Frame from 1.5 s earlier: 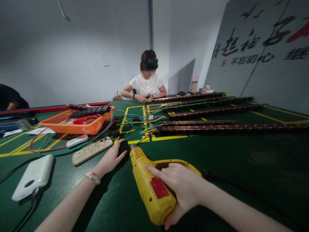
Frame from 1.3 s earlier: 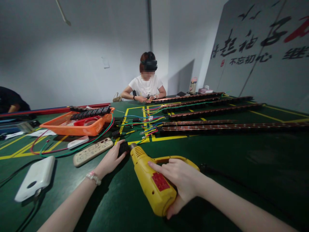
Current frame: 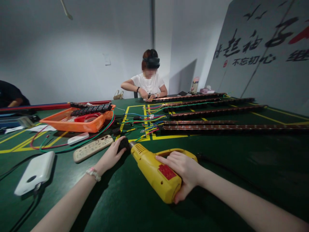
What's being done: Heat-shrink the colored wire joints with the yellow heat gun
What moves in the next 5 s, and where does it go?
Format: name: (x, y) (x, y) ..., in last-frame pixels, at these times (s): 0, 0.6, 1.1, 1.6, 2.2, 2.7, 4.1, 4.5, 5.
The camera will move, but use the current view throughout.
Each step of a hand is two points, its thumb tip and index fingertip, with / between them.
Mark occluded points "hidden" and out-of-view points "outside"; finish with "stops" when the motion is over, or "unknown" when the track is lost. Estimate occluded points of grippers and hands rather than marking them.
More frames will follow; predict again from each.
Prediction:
yellow heat gun: (157, 172) (167, 152) (159, 164) (156, 165) (163, 157) (158, 166) (160, 160) (161, 160) (160, 165)
left hand: (125, 148)/(125, 137) (123, 146)/(123, 136) (119, 146)/(121, 140) (125, 146)/(122, 141) (125, 146)/(122, 140) (127, 147)/(123, 141) (127, 150)/(121, 135) (128, 148)/(120, 136) (125, 150)/(120, 132)
right hand: (174, 204)/(155, 158) (182, 171)/(169, 141) (174, 186)/(158, 151) (174, 191)/(157, 153) (176, 178)/(162, 145) (175, 192)/(156, 154) (173, 184)/(160, 148) (173, 185)/(160, 149) (174, 191)/(158, 151)

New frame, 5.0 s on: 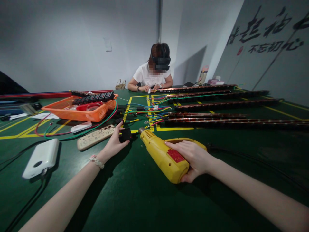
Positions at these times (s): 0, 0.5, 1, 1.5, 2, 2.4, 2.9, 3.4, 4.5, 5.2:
yellow heat gun: (166, 157) (165, 157) (165, 156) (162, 164) (161, 165) (162, 165) (164, 164) (166, 157) (166, 156) (161, 171)
left hand: (129, 140)/(124, 122) (128, 136)/(124, 124) (129, 139)/(124, 124) (130, 140)/(123, 124) (129, 138)/(127, 130) (129, 140)/(128, 131) (131, 140)/(125, 123) (131, 140)/(125, 124) (131, 139)/(125, 124) (132, 139)/(128, 133)
right hand: (180, 182)/(164, 143) (180, 183)/(165, 144) (180, 183)/(165, 144) (174, 194)/(159, 149) (175, 197)/(157, 149) (175, 197)/(157, 147) (177, 196)/(158, 146) (177, 185)/(163, 140) (175, 185)/(162, 140) (179, 209)/(156, 151)

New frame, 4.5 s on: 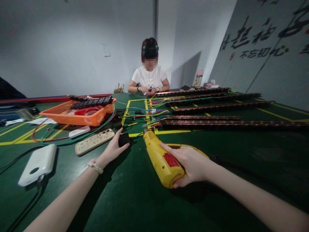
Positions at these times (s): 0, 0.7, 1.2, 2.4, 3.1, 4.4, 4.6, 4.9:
yellow heat gun: (164, 159) (159, 174) (159, 174) (164, 154) (153, 170) (161, 156) (161, 157) (156, 169)
left hand: (129, 143)/(123, 128) (130, 143)/(126, 136) (129, 143)/(125, 137) (131, 142)/(126, 136) (129, 142)/(126, 136) (131, 142)/(131, 132) stops
right hand: (173, 188)/(160, 143) (177, 212)/(153, 155) (175, 210)/(153, 155) (172, 180)/(161, 139) (164, 207)/(148, 151) (169, 184)/(158, 141) (168, 184)/(158, 142) (167, 201)/(152, 149)

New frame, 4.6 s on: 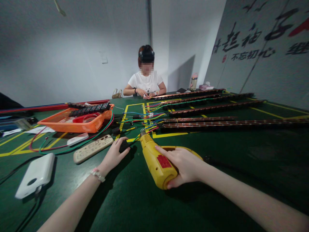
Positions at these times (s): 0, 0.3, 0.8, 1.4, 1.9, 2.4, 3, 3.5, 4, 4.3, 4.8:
yellow heat gun: (159, 160) (154, 173) (154, 166) (157, 163) (153, 175) (156, 161) (156, 159) (157, 161) (156, 166) (154, 172) (153, 171)
black connector with colored wires: (124, 146) (124, 146) (125, 147) (124, 149) (125, 147) (125, 146) (123, 150) (120, 150) (123, 151) (125, 153) (125, 153)
left hand: (129, 148)/(128, 140) (129, 148)/(129, 140) (129, 148)/(130, 143) (128, 148)/(130, 148) (127, 148)/(130, 150) (127, 149)/(130, 151) (126, 152)/(129, 152) (126, 150)/(126, 152) (127, 153)/(130, 151) (128, 155)/(133, 151) (128, 155)/(132, 154)
right hand: (166, 188)/(156, 146) (165, 206)/(149, 154) (163, 194)/(150, 149) (166, 194)/(155, 148) (166, 209)/(148, 156) (164, 189)/(153, 146) (162, 186)/(155, 145) (163, 191)/(154, 148) (163, 197)/(153, 149) (164, 207)/(151, 154) (164, 204)/(150, 153)

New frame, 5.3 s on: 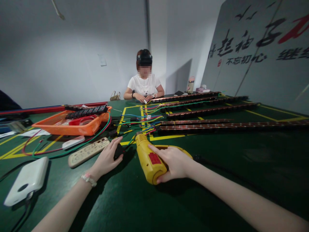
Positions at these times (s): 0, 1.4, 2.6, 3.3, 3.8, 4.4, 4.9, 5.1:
yellow heat gun: (151, 159) (154, 161) (154, 174) (157, 166) (153, 184) (154, 181) (157, 162) (157, 169)
left hand: (122, 154)/(124, 139) (127, 151)/(126, 147) (124, 150)/(122, 141) (124, 148)/(122, 143) (127, 151)/(125, 143) (122, 150)/(124, 141) (122, 152)/(125, 144) (122, 152)/(125, 144)
right hand: (156, 184)/(149, 144) (162, 186)/(152, 146) (170, 204)/(152, 157) (168, 196)/(153, 151) (173, 223)/(148, 164) (174, 215)/(149, 162) (168, 190)/(155, 148) (168, 198)/(153, 153)

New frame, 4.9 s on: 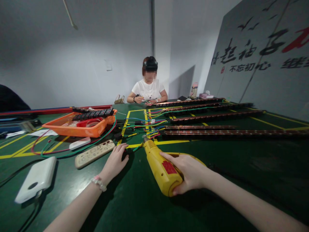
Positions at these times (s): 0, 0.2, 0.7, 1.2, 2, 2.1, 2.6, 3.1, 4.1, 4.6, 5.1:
yellow heat gun: (162, 167) (162, 173) (155, 196) (159, 188) (158, 182) (157, 185) (154, 191) (163, 177) (159, 193) (158, 201) (166, 173)
left hand: (127, 155)/(129, 147) (127, 155)/(130, 147) (127, 155)/(130, 147) (127, 156)/(130, 154) (127, 157)/(130, 148) (127, 157)/(131, 147) (129, 154)/(133, 147) (124, 157)/(125, 143) (125, 159)/(125, 149) unknown
right hand: (173, 196)/(160, 153) (174, 204)/(158, 157) outside/(148, 176) (178, 229)/(153, 164) (173, 219)/(154, 161) (174, 224)/(152, 164) outside/(149, 168) (179, 209)/(158, 156) outside/(153, 169) outside/(151, 174) (180, 201)/(162, 152)

